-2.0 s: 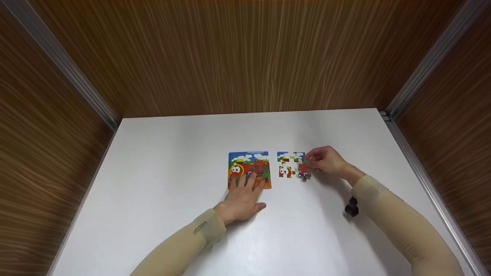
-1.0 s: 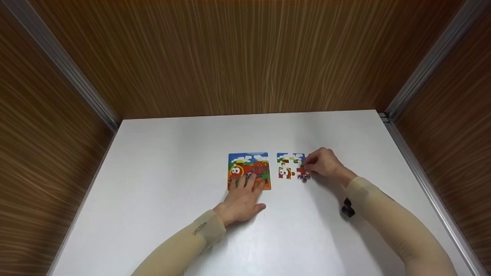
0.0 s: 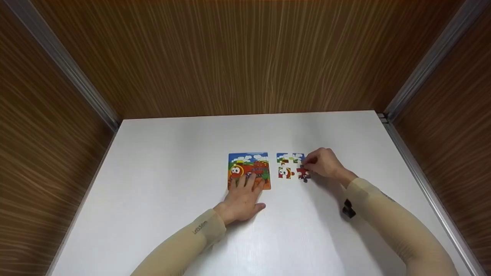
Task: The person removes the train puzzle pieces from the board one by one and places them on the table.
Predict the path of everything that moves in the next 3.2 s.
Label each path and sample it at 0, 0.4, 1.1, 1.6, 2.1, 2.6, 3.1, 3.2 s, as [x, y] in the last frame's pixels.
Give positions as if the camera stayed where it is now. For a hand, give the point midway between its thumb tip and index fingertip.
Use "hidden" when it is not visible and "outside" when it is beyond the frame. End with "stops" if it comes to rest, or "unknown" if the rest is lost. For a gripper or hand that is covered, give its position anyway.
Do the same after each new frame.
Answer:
right hand: [307, 163] [298, 161] [273, 162] [265, 164] [263, 166] [262, 165] [268, 159] [270, 157]

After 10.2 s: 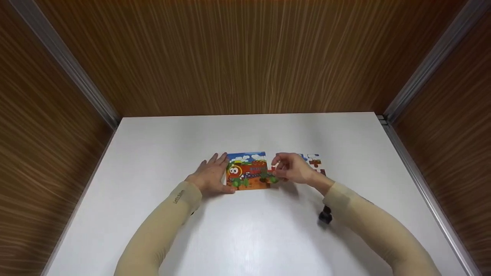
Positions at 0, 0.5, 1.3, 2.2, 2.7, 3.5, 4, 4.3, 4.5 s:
corner puzzle piece with cactus and red tab: [272, 177] [286, 191] stops
right hand: [277, 169] [290, 183] [288, 187] [272, 179] [257, 177] [251, 177] stops

